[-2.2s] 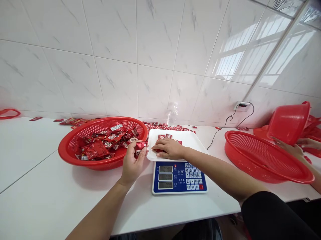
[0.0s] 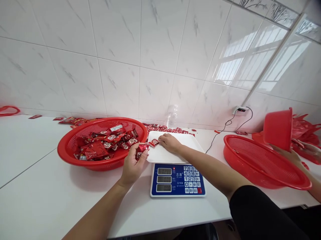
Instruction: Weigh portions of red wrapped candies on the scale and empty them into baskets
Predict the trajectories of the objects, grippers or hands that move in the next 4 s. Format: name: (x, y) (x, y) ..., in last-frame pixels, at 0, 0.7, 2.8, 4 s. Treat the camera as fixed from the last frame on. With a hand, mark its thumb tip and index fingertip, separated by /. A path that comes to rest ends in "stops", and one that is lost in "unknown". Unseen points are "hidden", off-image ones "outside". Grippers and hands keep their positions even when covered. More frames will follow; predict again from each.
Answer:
small bunch of red wrapped candies: (156, 142) (165, 142) hidden hidden
left hand: (147, 151)/(144, 146) (147, 152)/(144, 145) (134, 153)/(137, 146) (147, 131)/(146, 129)
right hand: (159, 141)/(158, 141) (162, 144)/(164, 141) (168, 200)/(162, 197) (166, 197)/(160, 196)

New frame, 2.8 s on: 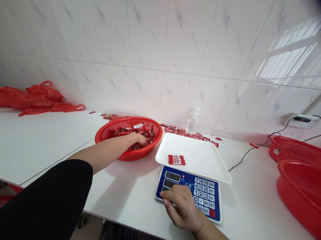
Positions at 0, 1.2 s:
left hand: (149, 149)/(152, 143) (161, 130)/(161, 128)

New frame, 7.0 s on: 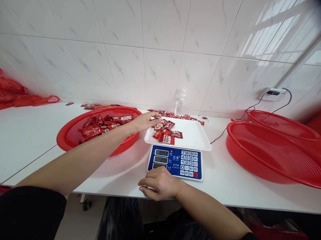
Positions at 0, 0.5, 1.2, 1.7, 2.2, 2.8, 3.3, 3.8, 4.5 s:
flat red packet with white label: (168, 139) (168, 139) (168, 139) hidden hidden (162, 137) (172, 140) stops
orange-red candy packet: (157, 135) (157, 135) (157, 135) (153, 136) (145, 141) (136, 139) (138, 140) (140, 139) (141, 140)
left hand: (162, 121)/(162, 118) (142, 145)/(139, 142) (142, 150)/(142, 145) (140, 147)/(140, 143) (145, 149)/(143, 138) (140, 141)/(143, 143) (142, 141)/(144, 142) (143, 142)/(146, 142) (145, 142)/(147, 142)
right hand: (141, 191)/(140, 187) (139, 200)/(139, 195) (167, 143)/(165, 139) (149, 140)/(153, 135) (141, 142)/(141, 145) (169, 139)/(167, 139) (154, 132)/(152, 125) (163, 134)/(154, 131) (164, 136)/(159, 125)

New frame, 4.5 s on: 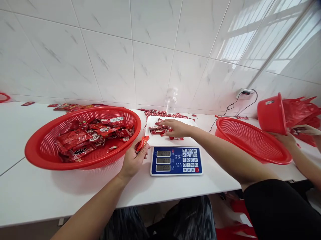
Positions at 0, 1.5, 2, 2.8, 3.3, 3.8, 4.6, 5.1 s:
flat red packet with white label: (177, 138) hidden (214, 115) hidden hidden hidden hidden hidden
orange-red candy packet: (142, 143) (141, 143) (141, 144) (140, 143) (142, 146) (148, 140) (169, 129) (170, 131)
handful of dark red candy packets: (159, 128) (159, 125) (159, 125) (157, 124) (157, 138) (216, 121) hidden hidden
left hand: (148, 145)/(149, 144) (147, 145)/(148, 142) (147, 145)/(148, 144) (146, 145)/(146, 144) (148, 148)/(149, 144) (152, 140)/(153, 135) (162, 130)/(164, 126) unknown
right hand: (165, 136)/(158, 125) (163, 132)/(164, 131) (215, 111)/(213, 113) (154, 131)/(154, 121) (155, 137)/(158, 135) (214, 115)/(216, 118) (185, 130)/(182, 123) (172, 137)/(168, 132)

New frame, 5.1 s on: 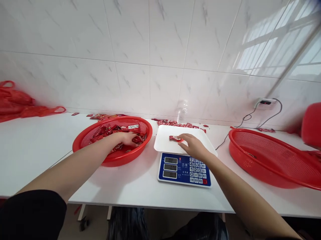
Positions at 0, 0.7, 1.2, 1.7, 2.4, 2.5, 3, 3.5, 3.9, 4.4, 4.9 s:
large red packet with yellow panel: hidden hidden (156, 127) (183, 134) (189, 141) (189, 141) (187, 143) (186, 142) (188, 143) stops
handful of red and white candy packets: hidden (133, 128) (159, 113) (168, 115) (175, 124) (177, 129) (179, 136) (178, 134) (178, 137) stops
right hand: (179, 143)/(176, 139) (181, 149)/(175, 145) (179, 136)/(178, 127) (189, 133)/(188, 126) (188, 127)/(188, 121) (189, 128)/(189, 121) (192, 143)/(187, 139) (191, 140)/(186, 138) (192, 142)/(187, 138) (206, 149)/(201, 143) (201, 153)/(195, 148)

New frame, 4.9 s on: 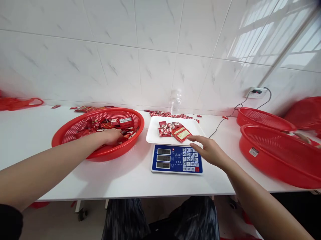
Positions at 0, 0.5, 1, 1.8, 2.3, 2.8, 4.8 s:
handful of red and white candy packets: (168, 128) (168, 128) (168, 128) (168, 128) (168, 128) (168, 128) (214, 110)
small orange-red candy: hidden (151, 117) hidden hidden (165, 110) (163, 117) hidden
left hand: (122, 142)/(121, 140) (152, 120)/(153, 121) (172, 125)/(170, 125) (166, 118)/(164, 121) (165, 111)/(164, 113) (167, 122)/(165, 119) (129, 137)/(131, 132)
right hand: (193, 144)/(187, 139) (184, 142)/(180, 136) (182, 142)/(178, 138) (178, 128)/(175, 127) (173, 121)/(172, 121) (164, 117)/(162, 116) (212, 109)/(215, 105)

